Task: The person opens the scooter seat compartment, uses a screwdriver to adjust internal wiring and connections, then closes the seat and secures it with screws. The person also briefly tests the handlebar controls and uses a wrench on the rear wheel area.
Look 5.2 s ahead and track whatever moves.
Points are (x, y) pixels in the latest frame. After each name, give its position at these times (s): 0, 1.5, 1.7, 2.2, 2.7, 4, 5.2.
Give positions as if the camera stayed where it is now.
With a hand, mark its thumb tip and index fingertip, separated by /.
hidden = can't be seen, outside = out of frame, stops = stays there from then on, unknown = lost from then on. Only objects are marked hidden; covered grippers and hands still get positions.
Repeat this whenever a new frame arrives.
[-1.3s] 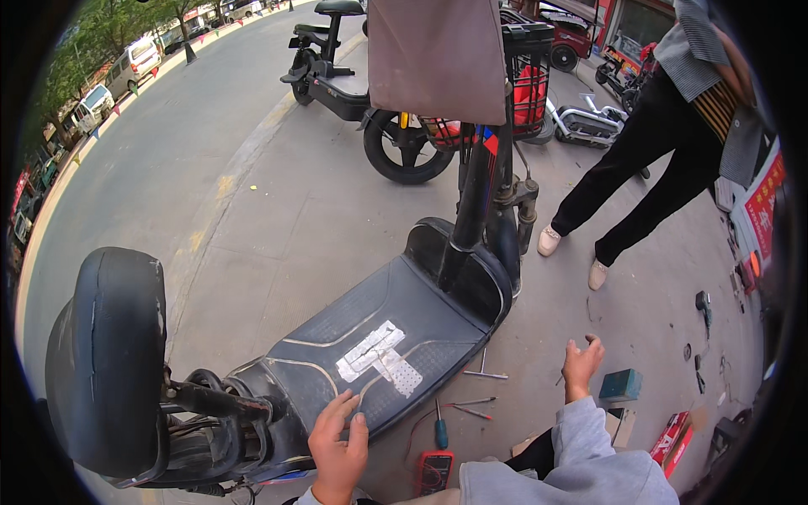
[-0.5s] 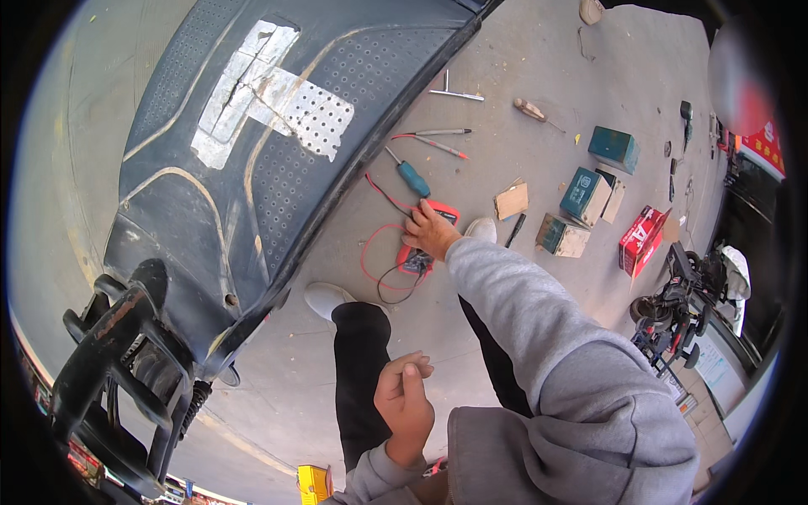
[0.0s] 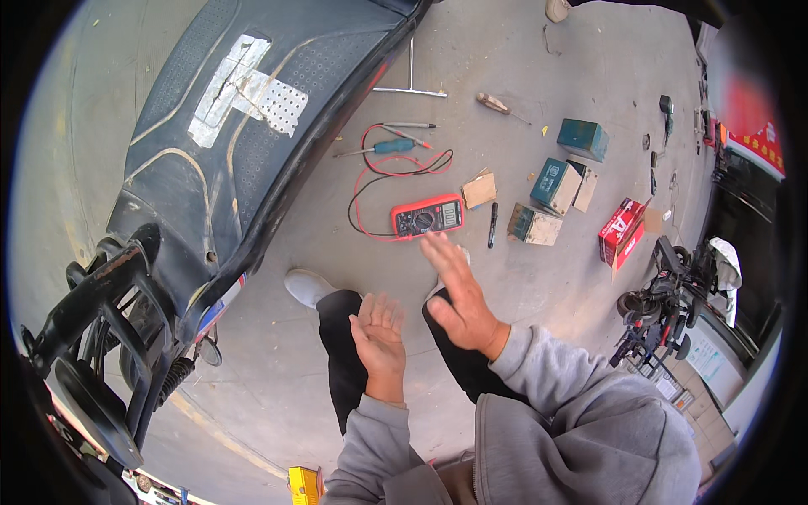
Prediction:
black electric scooter with taped footboard: (234, 120) (234, 120) (234, 120) (234, 120) (242, 90) (261, 98) (258, 96)
left hand: (350, 318)/(376, 297) outside unknown

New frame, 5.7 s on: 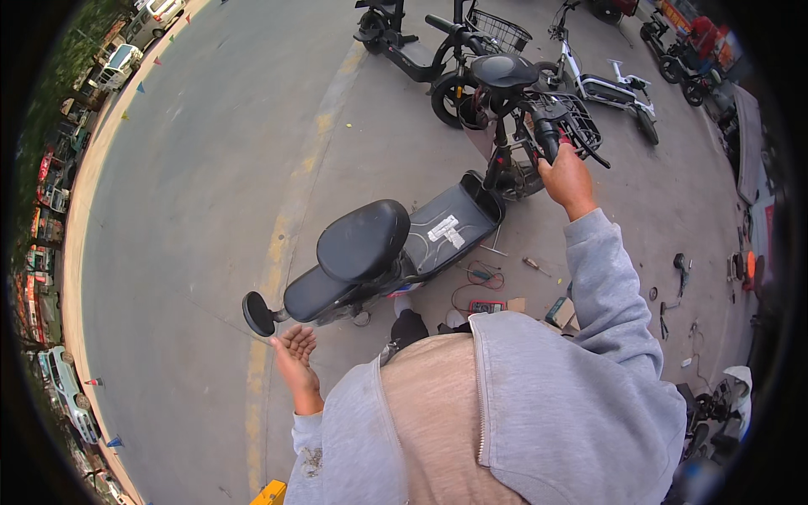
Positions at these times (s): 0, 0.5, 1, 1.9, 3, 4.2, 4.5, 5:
left hand: (268, 337)/(298, 328) (286, 354)/(314, 343) (296, 355)/(316, 347) (454, 63)/(474, 26) (473, 68)/(500, 41) (467, 60)/(495, 39) (466, 59)/(483, 41) (466, 58)/(476, 42)
right hand: (542, 161)/(560, 155) (543, 175)/(571, 138) (564, 144)/(575, 110) (602, 219)/(613, 177) (615, 233)/(644, 205) (613, 220)/(641, 203) (617, 220)/(632, 219) (618, 217)/(635, 215)

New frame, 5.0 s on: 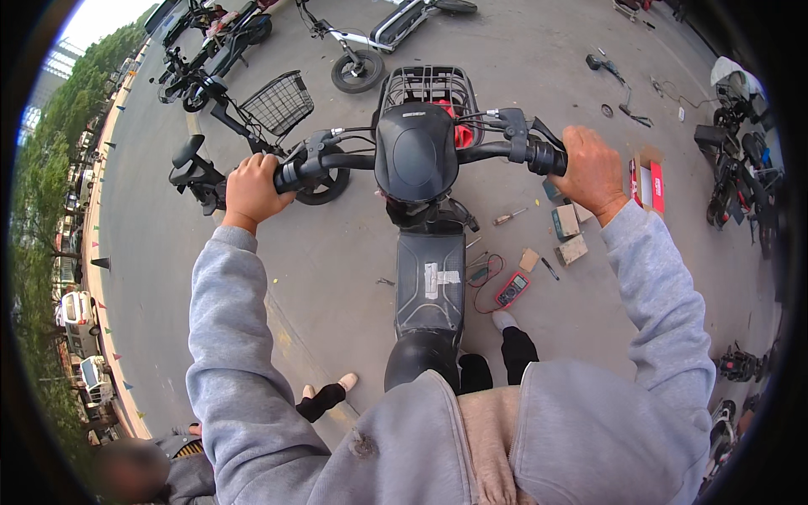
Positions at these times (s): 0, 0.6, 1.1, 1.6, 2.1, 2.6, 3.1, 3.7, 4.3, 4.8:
left hand: (285, 190)/(273, 168) (293, 191)/(280, 151) (292, 189)/(276, 165) (291, 232)/(251, 212) (442, 480)/(431, 482) (467, 495)/(458, 491) outside outside outside outside
right hand: (555, 162)/(569, 145) (556, 166)/(553, 106) (559, 164)/(554, 106) (516, 157)/(521, 141) (431, 162)/(442, 138) (473, 215)/(470, 189) (557, 378)/(559, 369) (447, 438)/(442, 433) (413, 471)/(411, 465) (387, 458)/(391, 452)

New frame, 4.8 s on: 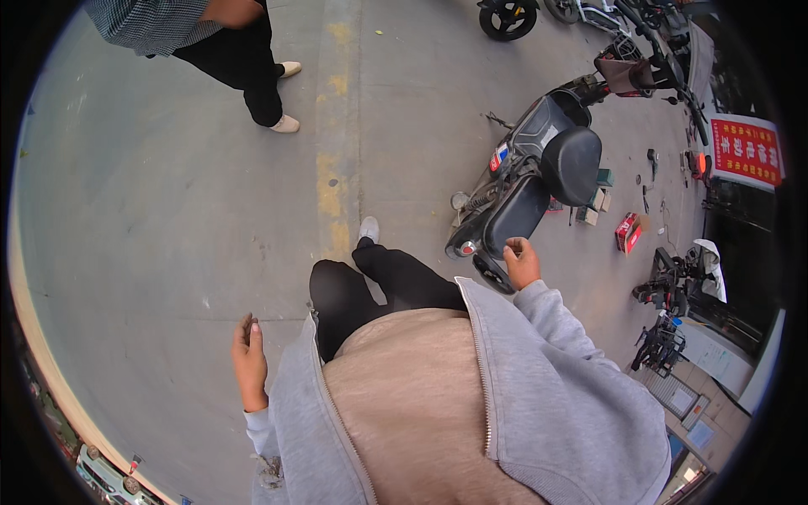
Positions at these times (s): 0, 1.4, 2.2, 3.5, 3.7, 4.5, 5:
left hand: (255, 324)/(250, 313) (484, 212)/(482, 203) (635, 352)/(634, 347) (668, 359)/(666, 356) (670, 356)/(669, 353) (669, 373)/(669, 371) (670, 369)/(669, 366)
right hand: (505, 248)/(508, 243) (425, 421)/(424, 421) (505, 442)/(506, 441) (612, 411)/(612, 411) (629, 405)/(629, 404) (636, 413)/(636, 413) (653, 402)/(654, 402)

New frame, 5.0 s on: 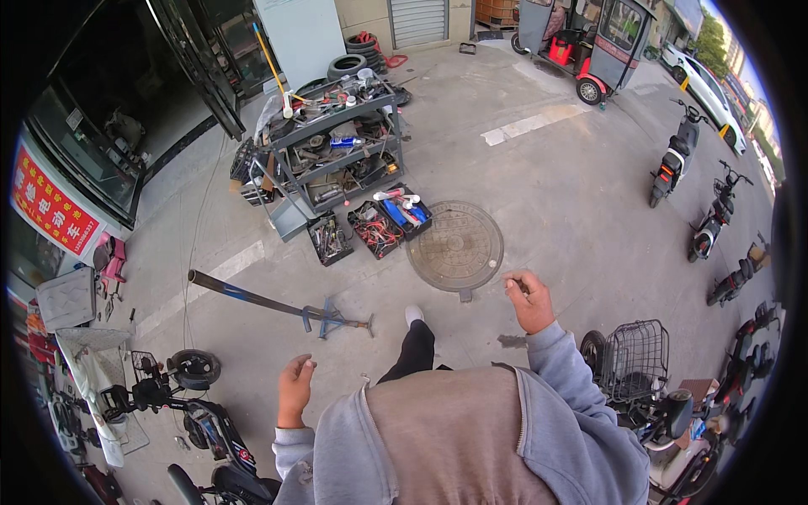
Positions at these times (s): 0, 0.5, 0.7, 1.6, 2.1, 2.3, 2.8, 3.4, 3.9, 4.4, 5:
steel T-handle socket wrench: hidden hidden hidden (364, 117) (358, 110) (349, 101) (359, 94) (426, 109) (476, 133) (495, 159) (456, 379)
red and silver cordless drill: hidden hidden hidden (361, 93) (359, 97) (347, 83) (342, 62) (358, 86) (365, 67) hidden hidden
left hand: (311, 361)/(312, 356) (371, 146)/(371, 149) (377, 127)/(378, 130) (371, 121)/(361, 124) (362, 107)/(365, 113) (350, 99)/(350, 105) (370, 91)/(379, 96) (448, 99)/(458, 98) (506, 121)/(513, 122) (537, 172)/(532, 172) (614, 330)/(602, 331)
right hand: (511, 285)/(508, 280) (555, 177)/(552, 178) (540, 144)/(537, 145) (392, 91)/(386, 87) (373, 106)/(371, 105) (361, 91)/(365, 96) (357, 72)/(355, 78) (369, 106)/(369, 102) (432, 106)/(412, 110) (472, 146)/(471, 152) (434, 380)/(433, 373)

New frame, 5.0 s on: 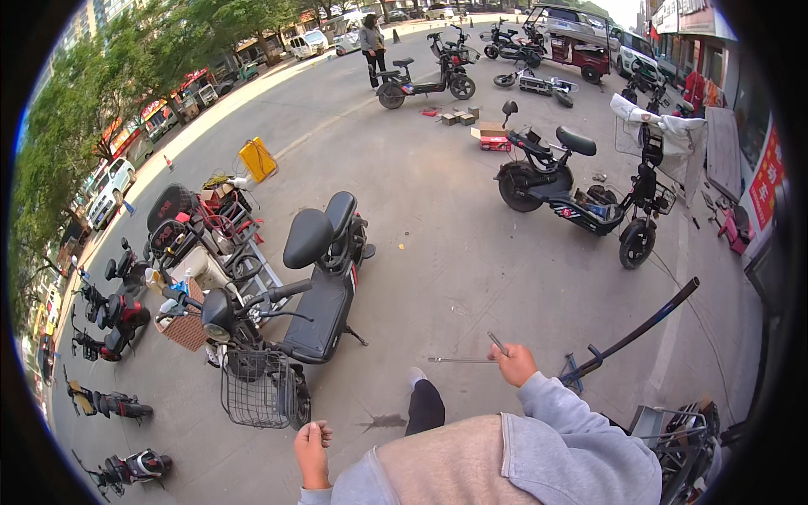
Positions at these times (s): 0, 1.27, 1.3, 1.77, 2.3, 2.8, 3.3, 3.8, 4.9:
steel T-handle socket wrench: (470, 360) (441, 147) (443, 149) (411, 115) (386, 91) (400, 114) (365, 86) (359, 73) (393, 51)
left hand: (313, 420)/(325, 420) (323, 127)/(328, 131) (323, 122)/(328, 125) (326, 89)/(329, 91) (305, 91)/(308, 94) (305, 76)/(307, 78) (302, 74)/(304, 76) (310, 67)/(311, 68) (370, 45)/(370, 46)
right hand: (492, 350)/(492, 357) (447, 155)/(450, 157) (447, 155)/(450, 157) (446, 165)/(453, 169) (384, 93)/(388, 94) (392, 114)/(395, 117) (362, 85)/(365, 88) (361, 71)/(357, 74) (390, 51)/(388, 54)

